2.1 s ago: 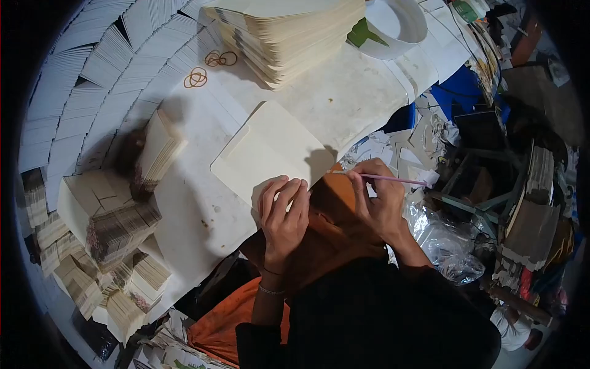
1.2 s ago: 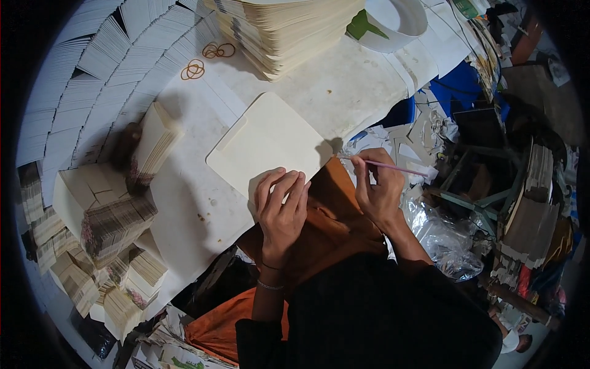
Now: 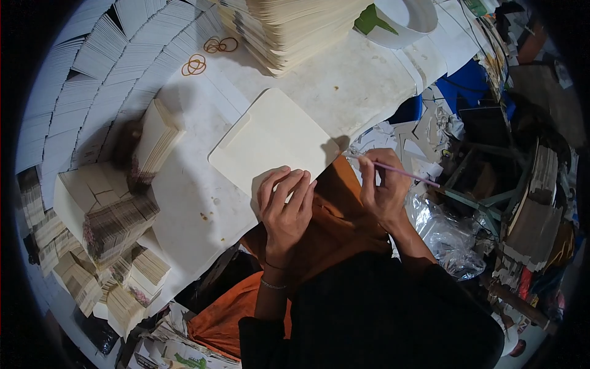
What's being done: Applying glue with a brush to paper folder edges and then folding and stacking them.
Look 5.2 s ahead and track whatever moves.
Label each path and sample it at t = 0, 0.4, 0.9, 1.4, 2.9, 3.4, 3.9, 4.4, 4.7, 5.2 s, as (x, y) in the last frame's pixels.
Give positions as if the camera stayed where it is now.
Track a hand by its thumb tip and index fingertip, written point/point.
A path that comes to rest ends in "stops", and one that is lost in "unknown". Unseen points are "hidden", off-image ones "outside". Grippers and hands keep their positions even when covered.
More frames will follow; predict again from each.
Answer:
thin pink glue brush: (391, 169) (366, 183) (378, 171) (400, 161) (440, 207) (400, 238) (381, 247) (419, 192) (379, 190) (407, 106)
cream paper folder with floral print: hidden (273, 144) (272, 144) (273, 145) (260, 137) (277, 210) (259, 203) (257, 259) (263, 330) (205, 220)
right hand: (363, 158)/(366, 155) (339, 177)/(343, 172) (351, 165)/(353, 161) (374, 151)/(378, 148) (426, 184)/(413, 159) (320, 211)/(368, 213) (314, 230)/(356, 238) (331, 207)/(391, 185) (308, 247)/(355, 196) (337, 118)/(380, 115)

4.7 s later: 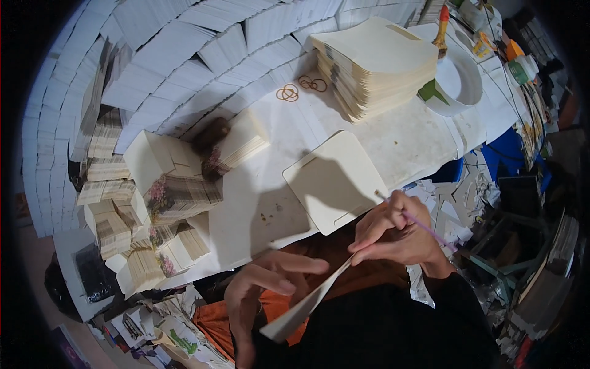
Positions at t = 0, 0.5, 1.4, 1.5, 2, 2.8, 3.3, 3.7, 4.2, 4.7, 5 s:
thin pink glue brush: (415, 220) (445, 165) (447, 168) (446, 166) (445, 164) (471, 160) (509, 99) (492, 87) (487, 87) stops
cream paper folder with floral print: (309, 300) (293, 208) (236, 141) (238, 143) (238, 140) stops
left hand: (244, 363)/(290, 285) (254, 218)/(253, 209) (249, 161)/(246, 154) (252, 159)/(249, 152) (261, 152)/(245, 143) (254, 147)/(232, 138) (311, 150)/(304, 141) (318, 155)/(315, 145) stops
right hand: (354, 254)/(398, 221) (395, 165)/(425, 169) (412, 160)/(434, 169) (411, 160)/(433, 167) (414, 157)/(432, 166) (478, 151)/(447, 143) (499, 91)/(495, 91) (478, 86)/(479, 87) (475, 88)/(476, 89) stops

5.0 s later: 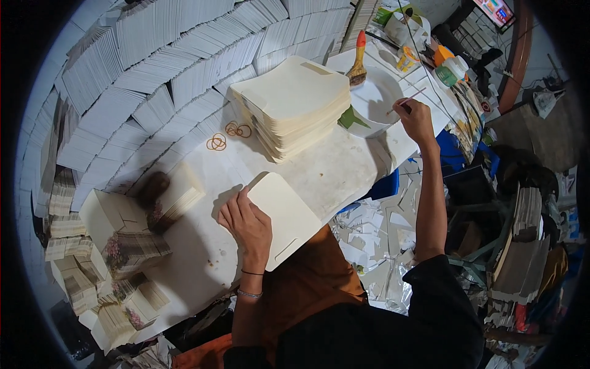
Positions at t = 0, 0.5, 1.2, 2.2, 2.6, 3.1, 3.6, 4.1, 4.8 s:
thin pink glue brush: (407, 101) (431, 146) (296, 197) (298, 196) (304, 186) (310, 181) (313, 184) (292, 194) (312, 178)
right hand: (396, 105)/(397, 105) (415, 137)/(413, 132) (280, 195)/(277, 192) (280, 193)/(278, 190) (289, 184)/(288, 181) (294, 181)/(292, 178) (294, 183)/(293, 179) (276, 194)/(276, 190) (295, 178)/(295, 176)

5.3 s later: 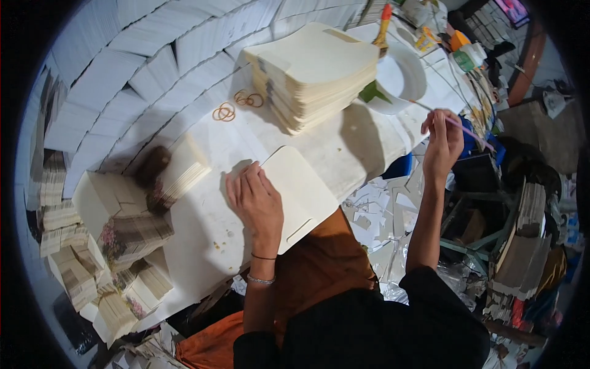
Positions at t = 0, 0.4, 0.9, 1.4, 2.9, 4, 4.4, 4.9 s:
thin pink glue brush: (452, 121) (442, 88) (430, 84) (428, 84) (357, 237) (366, 227) (366, 228) (369, 223)
left hand: (261, 170)/(256, 161) (286, 191)/(269, 176) (311, 239)/(303, 221) (304, 235)/(300, 220) (309, 234)/(306, 225) stops
right hand: (437, 113)/(434, 110) (425, 88)/(424, 88) (418, 89)/(419, 86) (418, 90)/(417, 88) (337, 234)/(338, 227) (346, 223)/(349, 218) (345, 224)/(346, 219) (351, 218)/(352, 215)

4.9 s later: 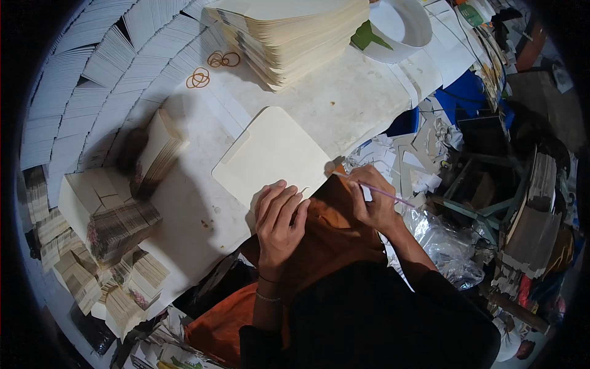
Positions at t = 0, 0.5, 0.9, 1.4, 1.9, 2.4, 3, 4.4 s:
thin pink glue brush: (372, 188) (400, 190) (404, 178) (385, 242) (363, 260) (357, 229) (379, 194) (400, 123)
cream paper folder with floral print: (272, 160) (274, 162) (270, 161) (261, 172) (245, 223) (244, 251) (247, 277) (159, 147)
left hand: (303, 202)/(299, 194) (304, 208)/(301, 201) (292, 206)/(287, 198) (241, 217)/(237, 223) (306, 299)/(284, 331) (286, 318)/(277, 326) (189, 326)/(181, 303) (164, 165)/(160, 160)
right hand: (351, 182)/(352, 178) (374, 178)/(374, 172) (397, 172)/(386, 154) (298, 232)/(366, 224) (285, 250)/(342, 250) (298, 217)/(338, 221) (304, 235)/(353, 199) (355, 129)/(386, 128)

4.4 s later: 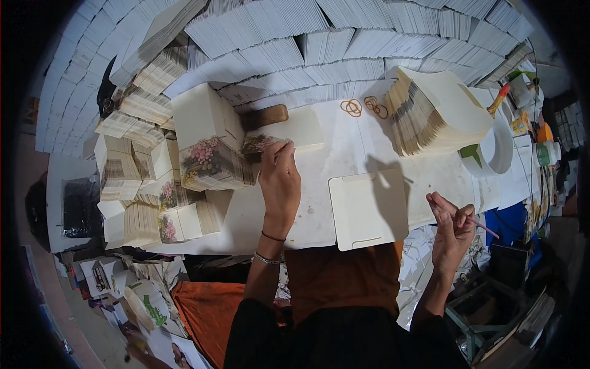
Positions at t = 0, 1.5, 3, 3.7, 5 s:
thin pink glue brush: (468, 220) (493, 209) (510, 162) (460, 208) (415, 200)
cream paper folder sheet: (369, 208) (369, 208) (388, 211) (384, 210) (379, 211)
left hand: (292, 150)/(292, 144) (364, 177)/(359, 166) (361, 182)/(365, 174) stops
right hand: (443, 211)/(458, 219) (501, 206)/(487, 194) (502, 158)/(503, 162) (454, 200)/(451, 197) (402, 187)/(405, 187)

